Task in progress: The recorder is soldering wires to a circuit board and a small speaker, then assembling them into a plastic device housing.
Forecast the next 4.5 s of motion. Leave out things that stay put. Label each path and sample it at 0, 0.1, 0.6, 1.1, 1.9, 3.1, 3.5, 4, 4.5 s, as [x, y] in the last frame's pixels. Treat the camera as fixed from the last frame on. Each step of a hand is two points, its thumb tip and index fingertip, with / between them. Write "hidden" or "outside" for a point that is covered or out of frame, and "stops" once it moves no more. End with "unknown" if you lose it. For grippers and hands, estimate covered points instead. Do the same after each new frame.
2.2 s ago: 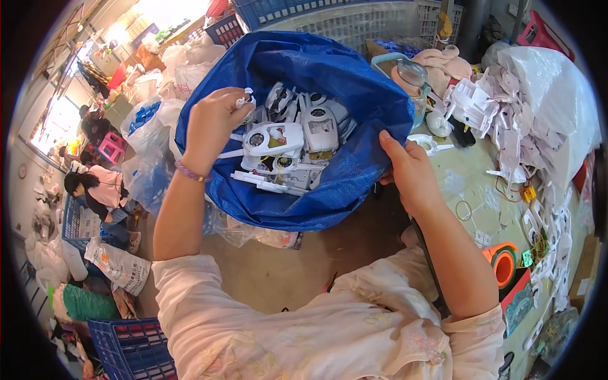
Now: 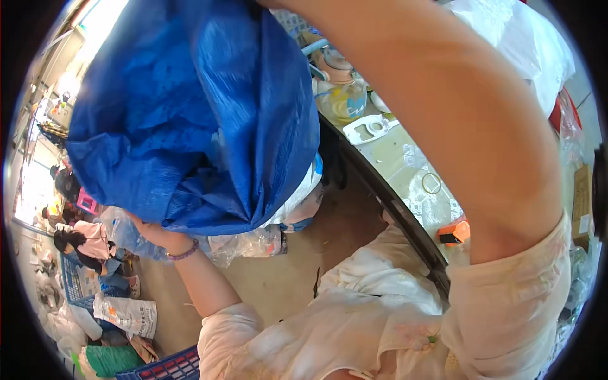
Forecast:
blue woven plastic bag: [195, 119] [212, 111] [209, 132] [236, 122] [257, 129] [269, 144] stops
white back housing with red wires: hidden hidden hidden hidden hidden [477, 102] [500, 154] [496, 238] [493, 247]
white front housing without speaker: hidden hidden hidden hidden hidden [550, 224] [550, 224] [550, 224] [534, 222]
left hand: [126, 206]/[129, 184] [135, 201]/[140, 180] [161, 180]/[165, 172] [248, 134]/[263, 87] [273, 124]/[284, 80] [474, 126]/[462, 124] [478, 175]/[474, 174] [495, 203]/[505, 204] [509, 212]/[520, 203]
right hand: outside outside [242, 132]/[230, 89] [266, 161]/[270, 119] [296, 192]/[294, 162] [501, 298]/[508, 293] [514, 279]/[524, 268] [488, 278]/[500, 260] [537, 235]/[539, 225]

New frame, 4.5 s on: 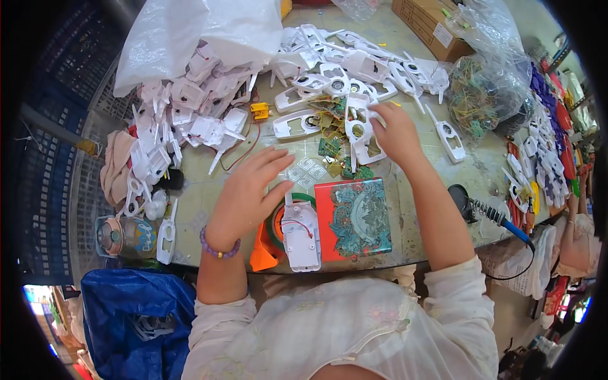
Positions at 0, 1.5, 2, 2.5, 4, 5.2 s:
white back housing with red wires: [302, 236] [302, 236] [307, 242] [304, 213] stops
green circuit board with yellow wires: hidden [370, 181] [361, 220] [356, 222] [358, 223] [355, 219]
blue and black soldering iron: [508, 224] [508, 224] [508, 224] [508, 224] [508, 224] [534, 266]
white front housing without speaker: [358, 120] [394, 135] stops
left hand: [288, 185]/[290, 161] [281, 197]/[272, 188] [316, 221]/[299, 211] [329, 231]/[329, 224] [337, 242]/[340, 234] [340, 239]/[342, 234]
right hand: [377, 123]/[369, 113] [385, 175]/[388, 170] [383, 216]/[384, 203] [350, 235]/[347, 221] [365, 228]/[370, 208] [537, 283]/[534, 278]

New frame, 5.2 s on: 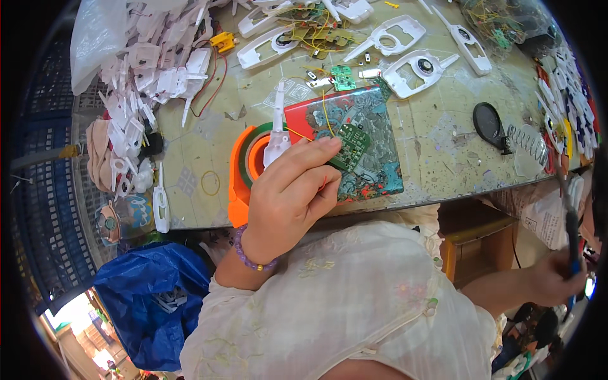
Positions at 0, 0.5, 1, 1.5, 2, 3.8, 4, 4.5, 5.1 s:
green circuit board with yellow wires: [349, 147] [348, 147] [348, 147] [348, 147] [337, 141] [334, 145] [335, 144] [333, 145] [324, 141]
blue and black soldering iron: [572, 228] [435, 229] [430, 226] [466, 172] [354, 91] [435, 205] [441, 206] [435, 205] [573, 220]
right hand: [573, 254]/[570, 244] [457, 268]/[469, 240] [453, 266]/[463, 240] [465, 235]/[486, 203] [356, 157]/[352, 129] [480, 243]/[465, 216] [486, 243]/[468, 216] [485, 243]/[467, 216] [581, 229]/[580, 227]

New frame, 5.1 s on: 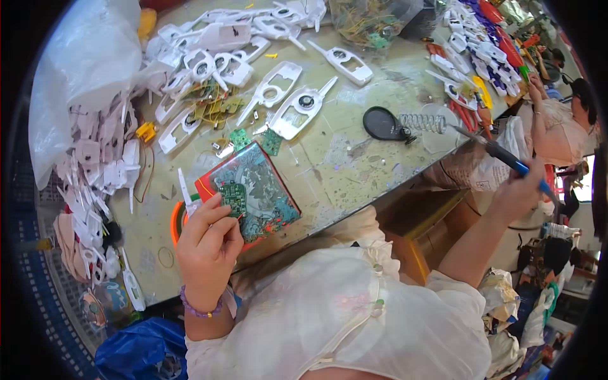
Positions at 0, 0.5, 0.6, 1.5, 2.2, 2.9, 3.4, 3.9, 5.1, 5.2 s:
green circuit board with yellow wires: [233, 199] [236, 196] [236, 195] [186, 238] [181, 248] hidden hidden hidden hidden hidden
white front housing with speaker: [298, 110] [298, 110] [298, 110] [242, 219] [248, 215] [248, 215] [248, 215] [249, 211] [254, 208] [254, 208]
blue and black soldering iron: [507, 158] [451, 129] [451, 129] [451, 129] [451, 129] [451, 129] [470, 128] [386, 208] [324, 206] [324, 205]
left hand: [230, 223]/[228, 220] [250, 199]/[221, 174] [249, 198]/[223, 174] [190, 255]/[164, 213] [178, 244]/[145, 215] [232, 220]/[226, 214] [241, 214]/[236, 211] stops
right hand: [523, 159]/[521, 158] [411, 144]/[417, 142] [345, 149]/[345, 138] [228, 193]/[209, 179] [206, 214]/[176, 229] [394, 163]/[404, 155] [488, 130]/[489, 128] [436, 234]/[431, 204] [368, 238]/[366, 204] [372, 238]/[369, 203]

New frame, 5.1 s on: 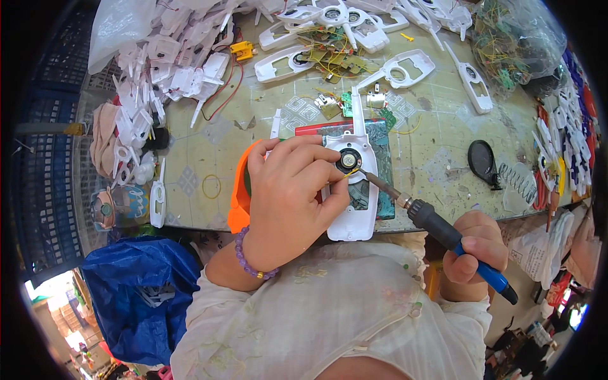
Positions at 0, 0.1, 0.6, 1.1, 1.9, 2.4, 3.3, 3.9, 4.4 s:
blue and black soldering iron: [438, 228] [438, 228] [435, 229] [458, 236] [462, 219] [450, 231] [436, 231] [536, 232] [542, 201]
left hand: [335, 181]/[332, 181] [336, 181]/[331, 181] [338, 182]/[333, 183] [338, 180]/[334, 180] [340, 184]/[340, 181] [339, 179]/[340, 181] [337, 181]/[340, 182] [333, 179]/[333, 172] [313, 182]/[311, 171]
right hand: [458, 276]/[467, 243] [462, 277]/[470, 243] [458, 274]/[467, 241] [477, 271]/[482, 245] [474, 260]/[483, 232] [461, 275]/[467, 243] [433, 257]/[452, 241] [538, 267]/[540, 251] [546, 192]/[543, 189]

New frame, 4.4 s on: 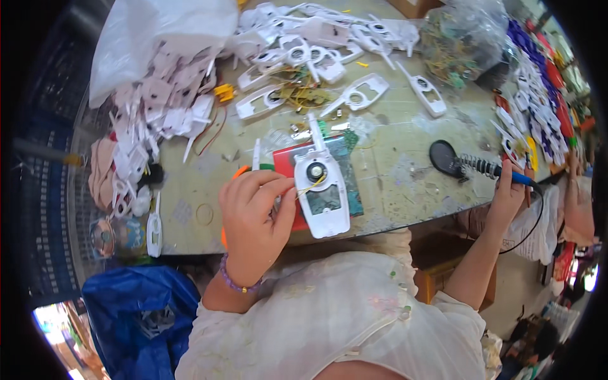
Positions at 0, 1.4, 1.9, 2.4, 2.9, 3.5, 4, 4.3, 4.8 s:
white back housing with red wires: [257, 158] [266, 229] [259, 217] [266, 211] [159, 328] hidden hidden hidden hidden
white front housing with speaker: [321, 192] [257, 195] [265, 206] [270, 203] [158, 322] hidden hidden hidden hidden
blue and black soldering iron: [508, 174] [497, 179] stops
white front housing without speaker: [362, 93] [362, 93] [362, 93] [362, 93] [362, 93] [362, 93] [362, 93] [370, 95] [382, 144]
white back housing with red wires: hidden [176, 124] [176, 124] [176, 124] [176, 124] [176, 124] [177, 110] [204, 144] [263, 201]
white front housing with speaker: hidden hidden hidden hidden hidden hidden [324, 62] [324, 62] [337, 63]
left hand: [288, 192]/[285, 183] [254, 211]/[253, 200] [242, 213]/[244, 207] [259, 152]/[261, 165] [148, 307]/[148, 304] [150, 204]/[151, 196] [192, 119]/[193, 116] [175, 99]/[171, 80] [236, 138]/[230, 118]
right hand: [511, 165]/[509, 164] [278, 230]/[257, 212] [268, 252]/[249, 254] [279, 253]/[259, 245] [310, 274]/[301, 275] [318, 269]/[305, 270] [372, 128]/[367, 120] [364, 114]/[363, 111] [334, 69]/[346, 60]

